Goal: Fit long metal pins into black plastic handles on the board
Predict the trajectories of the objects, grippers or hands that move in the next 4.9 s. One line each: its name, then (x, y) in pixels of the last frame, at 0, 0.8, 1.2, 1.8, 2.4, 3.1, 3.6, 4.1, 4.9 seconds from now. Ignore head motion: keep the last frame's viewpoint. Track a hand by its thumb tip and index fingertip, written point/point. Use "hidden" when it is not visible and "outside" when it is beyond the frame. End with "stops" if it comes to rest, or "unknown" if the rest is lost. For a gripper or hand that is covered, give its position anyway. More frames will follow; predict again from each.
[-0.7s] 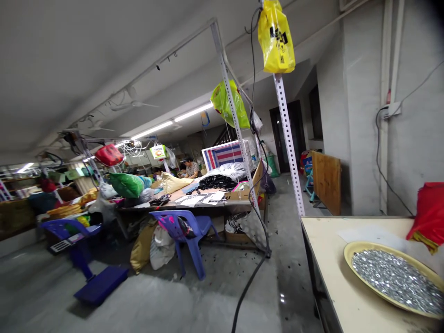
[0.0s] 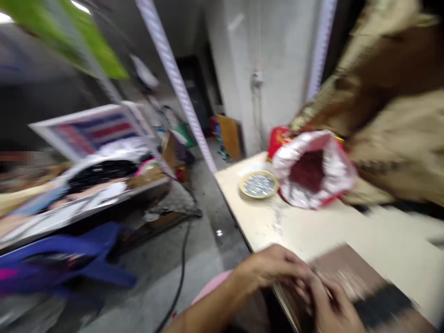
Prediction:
black plastic handle with metal pin: hidden (330, 282) (335, 281) (357, 300) (349, 292) (372, 319) outside outside outside
left hand: (313, 277)/(311, 282) (312, 264)/(311, 258) (315, 260)/(312, 255) (341, 272)/(338, 273) (339, 267)/(331, 270) (350, 273)/(348, 285) (358, 283)/(364, 276) (364, 288)/(378, 274) (352, 282)/(364, 266)

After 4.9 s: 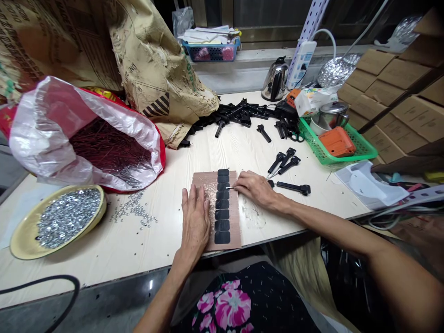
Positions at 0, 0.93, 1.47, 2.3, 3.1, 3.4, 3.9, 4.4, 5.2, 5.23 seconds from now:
black plastic handle with metal pin: (250, 187) (248, 220) (291, 181) (292, 188) stops
bunch of black plastic handles: hidden hidden hidden hidden hidden hidden (150, 174) (155, 170) (162, 165) (163, 165)
right hand: (234, 197)/(236, 200) (232, 224)/(234, 227) (259, 186)/(257, 188) (206, 131)/(206, 123) (212, 128)/(216, 127) (206, 136)/(209, 138) (197, 157)/(189, 155) (183, 147)/(187, 150) (198, 141)/(198, 138) (199, 140)/(199, 137)

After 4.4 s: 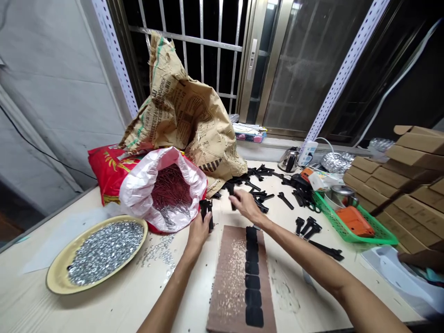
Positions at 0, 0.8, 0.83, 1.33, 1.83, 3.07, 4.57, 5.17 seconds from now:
bunch of black plastic handles: (203, 213) (211, 210) (211, 210) (212, 214) (210, 210) (151, 302) (150, 287) (175, 276)
right hand: (230, 198)/(229, 201) (236, 194)/(234, 191) (236, 194)/(235, 190) (228, 209)/(227, 208) (251, 208)/(250, 209) (164, 212)/(167, 209) (189, 226)/(194, 215) (188, 250)/(190, 265)

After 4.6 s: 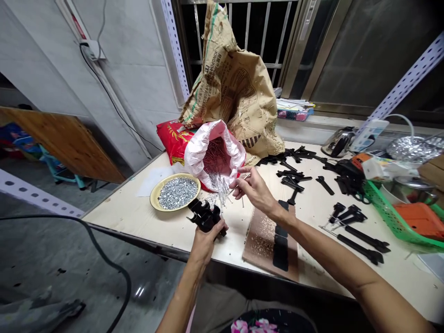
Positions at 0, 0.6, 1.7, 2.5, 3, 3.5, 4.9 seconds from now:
bunch of black plastic handles: (207, 216) (221, 215) (216, 215) (209, 205) (207, 202) (215, 205) (203, 200)
left hand: (224, 222)/(219, 214) (237, 224)/(233, 218) (232, 229)/(229, 214) (225, 219)/(222, 208) (222, 212)/(219, 208) (229, 217)/(226, 214) (219, 208)/(213, 209)
right hand: (236, 179)/(238, 173) (236, 194)/(235, 207) (233, 188)/(232, 188) (227, 191)/(234, 194) (241, 168)/(238, 169) (223, 177)/(222, 179) (232, 181)/(230, 183)

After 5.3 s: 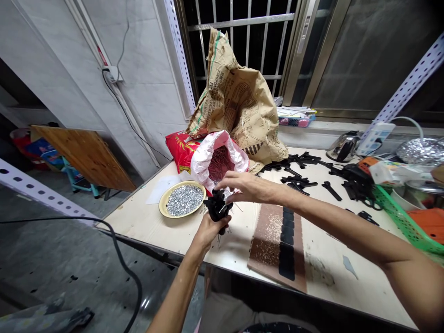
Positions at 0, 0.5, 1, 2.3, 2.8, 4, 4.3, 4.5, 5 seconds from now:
bunch of black plastic handles: (218, 206) (219, 206) (217, 204) (235, 199) (227, 189) (248, 188) (252, 182) (250, 193) (256, 185)
left hand: (233, 216)/(227, 215) (235, 215)/(231, 213) (234, 213)/(229, 210) (246, 211)/(243, 209) (242, 196)/(240, 197) (251, 186)/(248, 182) (254, 184)/(255, 183) (249, 184)/(255, 189) (269, 194)/(264, 191)
right hand: (227, 199)/(220, 193) (229, 179)/(226, 174) (227, 191)/(225, 190) (240, 176)/(237, 178) (243, 191)/(235, 190) (253, 186)/(250, 180) (257, 184)/(256, 176) (250, 184)/(247, 186) (263, 179)/(253, 189)

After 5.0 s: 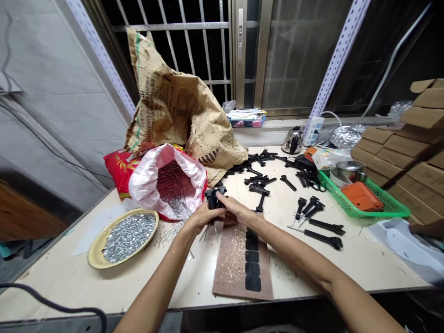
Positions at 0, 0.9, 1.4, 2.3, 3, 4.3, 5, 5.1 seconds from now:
bunch of black plastic handles: (216, 198) (253, 194) (245, 200) stops
black plastic handle with metal pin: hidden hidden (264, 225) (248, 242) (244, 244) (248, 245) (243, 246) (245, 247)
left hand: (227, 207)/(223, 204) (249, 197)/(259, 185) (237, 244)/(250, 228) (198, 249)/(200, 247) (215, 243)/(216, 241) (219, 243)/(220, 245) (216, 244)/(218, 249) (217, 244)/(219, 250)
right hand: (220, 191)/(213, 204) (266, 179)/(263, 181) (257, 200)/(250, 204) (234, 243)/(228, 242) (227, 245)/(224, 243) (231, 246)/(228, 247) (225, 248)/(225, 248) (227, 247)/(226, 247)

